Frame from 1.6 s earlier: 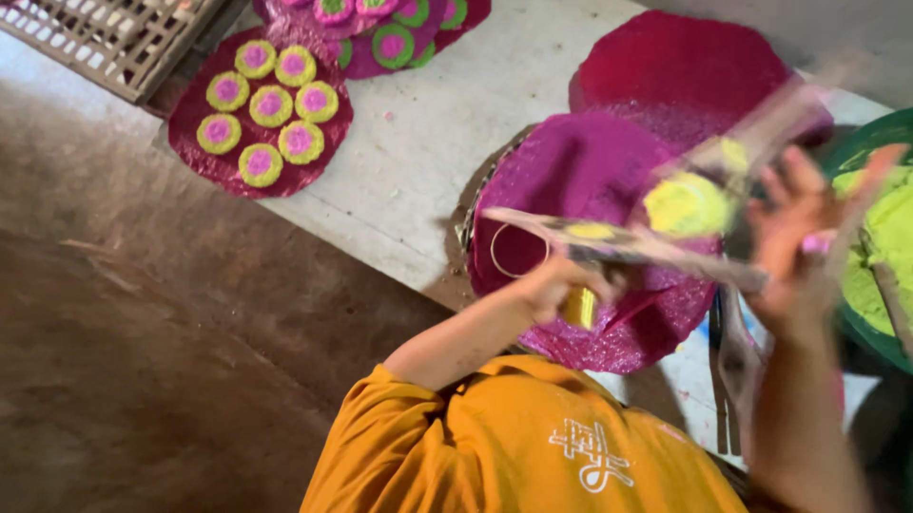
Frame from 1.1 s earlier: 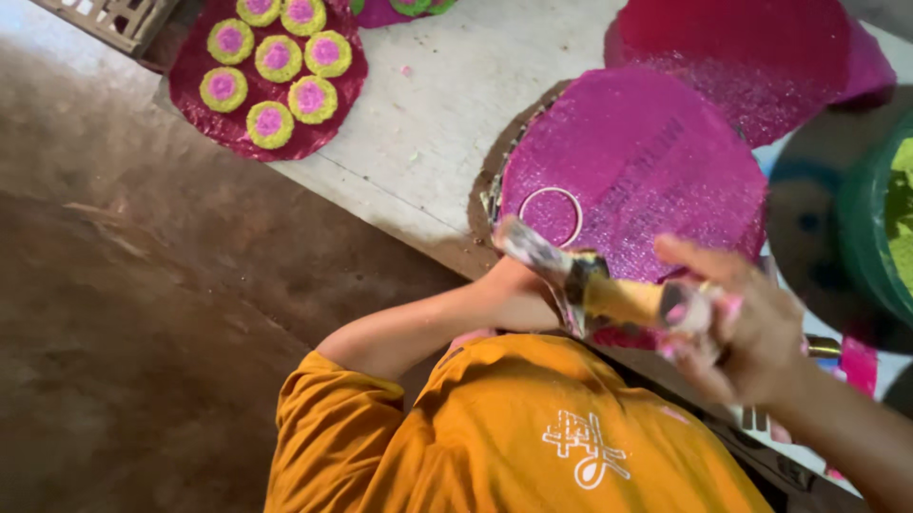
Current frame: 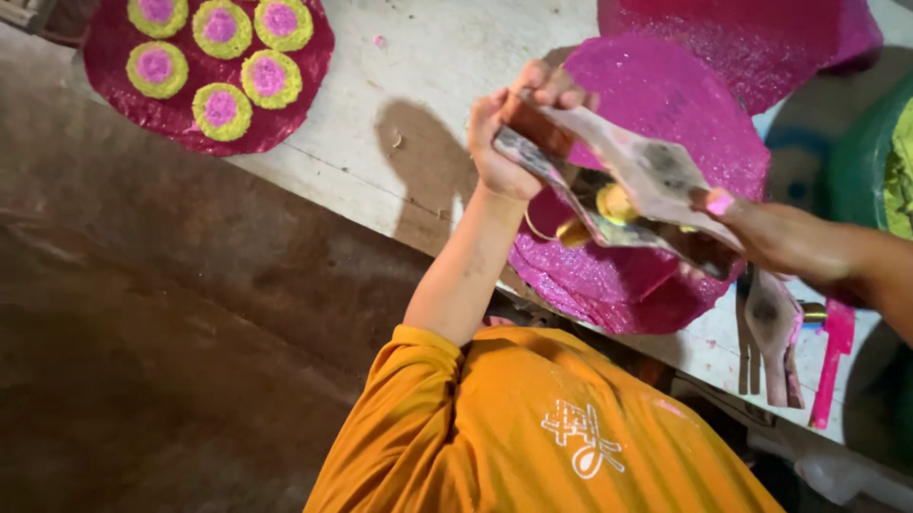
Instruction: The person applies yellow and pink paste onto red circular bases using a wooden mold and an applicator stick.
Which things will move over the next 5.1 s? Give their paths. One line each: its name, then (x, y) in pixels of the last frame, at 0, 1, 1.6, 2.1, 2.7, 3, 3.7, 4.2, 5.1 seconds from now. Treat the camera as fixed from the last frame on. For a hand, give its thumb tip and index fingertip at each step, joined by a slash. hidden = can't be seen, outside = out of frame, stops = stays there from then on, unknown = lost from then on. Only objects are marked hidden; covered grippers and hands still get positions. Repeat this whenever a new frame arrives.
wooden hand press with brass nozzle and yellow plunger: (623, 192) (591, 172) (759, 201) (812, 237) (667, 174) (624, 115) (606, 103) (604, 119) (783, 181)
thin white ring mold: (551, 214) (551, 214) (551, 214) (574, 148) (564, 150) stops
left hand: (493, 96)/(525, 98) (462, 65)/(501, 80) (544, 231)/(555, 135) (564, 195)/(568, 94) (555, 54)/(620, 34) outside/(533, 19) outside/(513, 31) (501, 13)/(512, 55) (537, 177)/(540, 117)
right hand: (713, 198)/(704, 224) (645, 199)/(640, 230) (857, 258)/(747, 256) (891, 322)/(749, 293) (730, 214)/(669, 230) (693, 128)/(684, 185) (660, 124)/(675, 170) (662, 136)/(680, 183) (815, 260)/(742, 221)

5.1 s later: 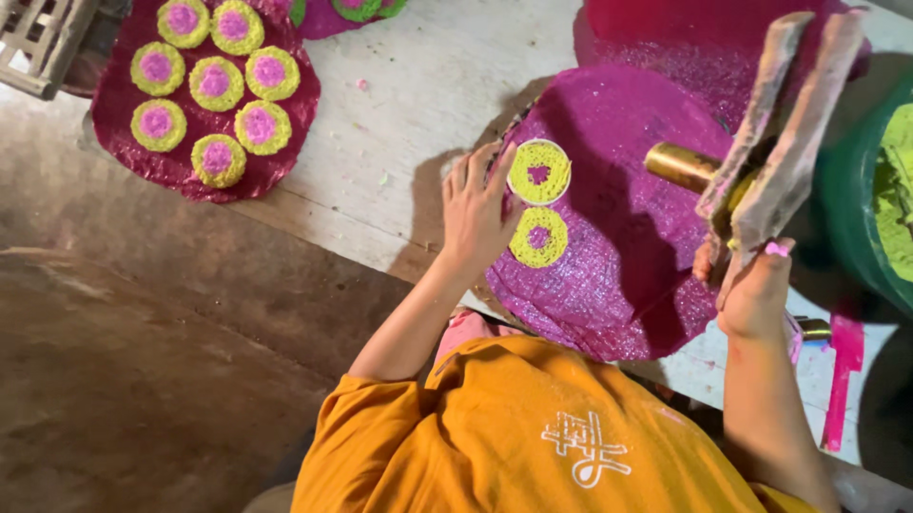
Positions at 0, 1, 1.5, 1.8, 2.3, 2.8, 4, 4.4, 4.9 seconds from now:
wooden hand press with brass nozzle and yellow plunger: (752, 182) (645, 265) (601, 421) (617, 377) (696, 273) (702, 236) (824, 117) (754, 194) (652, 208)
wooden applicator stick with yellow paste: hidden outside outside outside outside (897, 225) outside (840, 264) (771, 286)
left hand: (516, 201)/(511, 144) (621, 277)/(680, 243) (573, 400)/(613, 387) (526, 292)/(556, 277) (616, 284)/(647, 277) (660, 281)/(672, 261) (807, 164)/(792, 148) (747, 229)/(773, 137) (634, 245)/(629, 226)
right hand: (791, 257)/(721, 225) (687, 331)/(714, 291) (676, 459)/(665, 413) (729, 458)/(710, 439) (882, 261)/(870, 259) outside outside outside/(878, 282) (855, 348)/(806, 284)

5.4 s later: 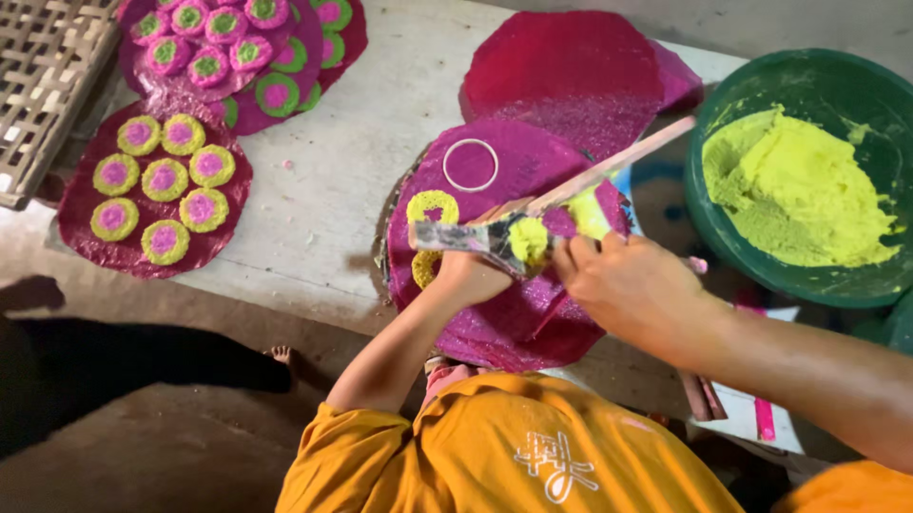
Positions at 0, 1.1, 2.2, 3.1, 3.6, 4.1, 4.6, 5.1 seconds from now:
wooden hand press with brass nozzle and yellow plunger: (535, 225) (469, 143) (414, 350) (594, 264) (559, 240) (567, 250) (454, 254) (424, 227)
thin white ring mold: (471, 165) (471, 165) (471, 165) (471, 165) (400, 235) (411, 239) (398, 245) (398, 245)
wooden applicator stick with yellow paste: (613, 256) (574, 248) hidden hidden hidden hidden hidden hidden
round tray covered with magenta plastic sheet: (508, 245) (508, 245) (508, 245) (508, 244) (448, 222) stops
left hand: (537, 253)/(522, 199) (483, 169)/(457, 136) (447, 380)/(451, 347) (414, 207)/(426, 202) (413, 282)/(393, 212) (414, 278)/(416, 210) (324, 157)/(370, 144) (314, 155)/(336, 167)
right hand: (587, 269)/(580, 250) (603, 279)/(596, 258) (425, 385)/(397, 332) (541, 350)/(560, 299) (511, 320)/(527, 270) (521, 331)/(541, 286) (531, 291)/(520, 316) (473, 246)/(494, 293)

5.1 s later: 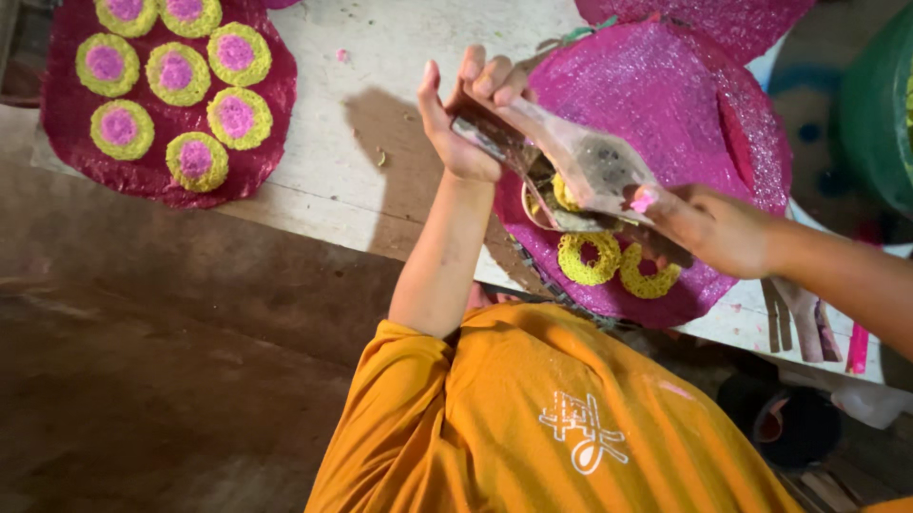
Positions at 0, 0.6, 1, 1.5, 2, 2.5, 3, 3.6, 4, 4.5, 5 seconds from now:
wooden hand press with brass nozzle and yellow plunger: (581, 171) (564, 155) (670, 166) (815, 187) (686, 144) (577, 95) (575, 81) (689, 83) (826, 168) (844, 200) (729, 355)
thin white ring mold: (555, 198) (555, 198) (555, 198) (558, 175) (556, 131) (556, 131) (556, 131) (556, 131) (556, 131) (627, 87) (624, 100)
left hand: (427, 67)/(464, 86) (423, 54)/(462, 75) (542, 135)/(547, 97) (549, 215)/(553, 117) (579, 64)/(596, 14) outside/(470, 15) outside/(480, 10) (546, 40)/(554, 28) (571, 165)/(537, 78) (637, 132)/(637, 14) (696, 347)/(753, 280)
right hand: (640, 195)/(647, 248) (618, 190)/(618, 209) (762, 222)/(734, 250) (897, 266)/(762, 248) (765, 200)/(693, 222) (631, 114)/(643, 166) (631, 98)/(643, 120) (763, 116)/(748, 138) (867, 255)/(770, 216) (847, 289)/(765, 269) (859, 442)/outside

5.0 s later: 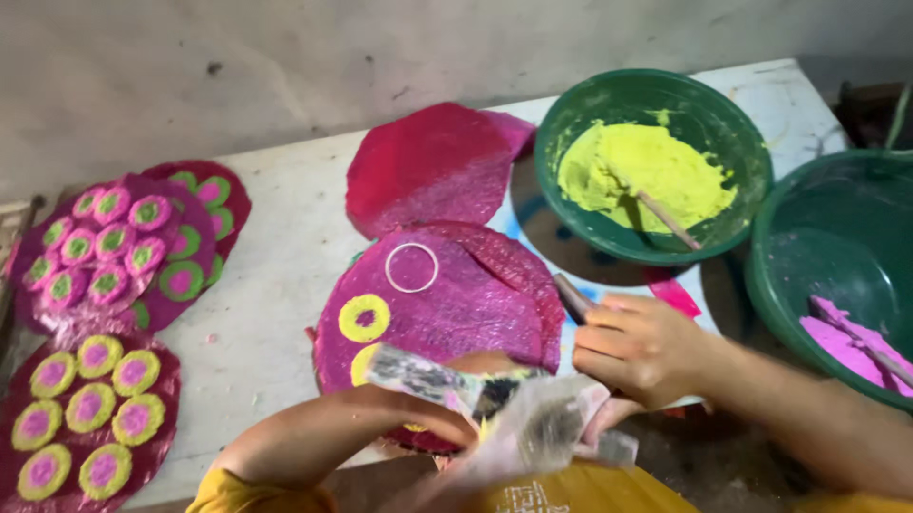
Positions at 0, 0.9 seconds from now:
wooden hand press with brass nozzle and yellow plunger: (506, 413) (593, 276)
left hand: (514, 418)/(527, 348) (561, 325)/(598, 311)
right hand: (587, 438)/(586, 358) (700, 188)/(701, 174)

